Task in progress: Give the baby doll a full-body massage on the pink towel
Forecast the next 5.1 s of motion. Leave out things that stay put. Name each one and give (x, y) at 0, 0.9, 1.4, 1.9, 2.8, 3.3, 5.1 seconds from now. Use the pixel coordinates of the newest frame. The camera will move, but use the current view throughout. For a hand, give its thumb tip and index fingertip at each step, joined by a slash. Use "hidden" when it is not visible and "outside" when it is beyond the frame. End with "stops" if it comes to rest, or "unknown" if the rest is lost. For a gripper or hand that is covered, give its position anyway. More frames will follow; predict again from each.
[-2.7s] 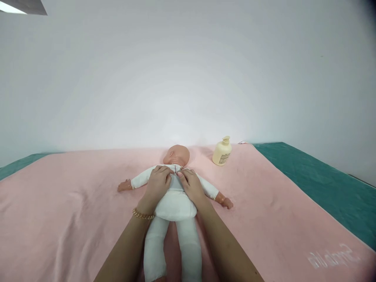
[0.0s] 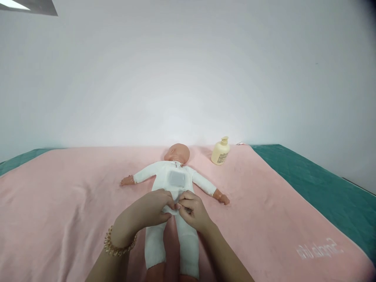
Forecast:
right hand: (178, 203)/(176, 214) (180, 198)/(174, 195) (179, 197)/(173, 194) (178, 195)/(172, 191) (177, 172)/(172, 172) (176, 173)/(175, 170) (185, 168)/(184, 165)

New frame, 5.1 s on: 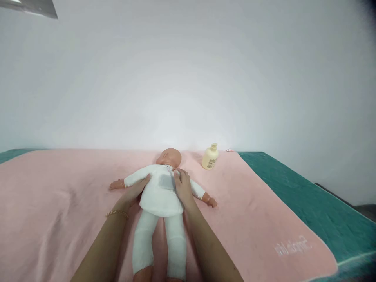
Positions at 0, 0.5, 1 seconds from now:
left hand: (152, 178)/(152, 176) (154, 172)/(157, 184) (157, 173)/(163, 177)
right hand: (176, 171)/(175, 168) (167, 166)/(174, 167) (169, 167)/(173, 166)

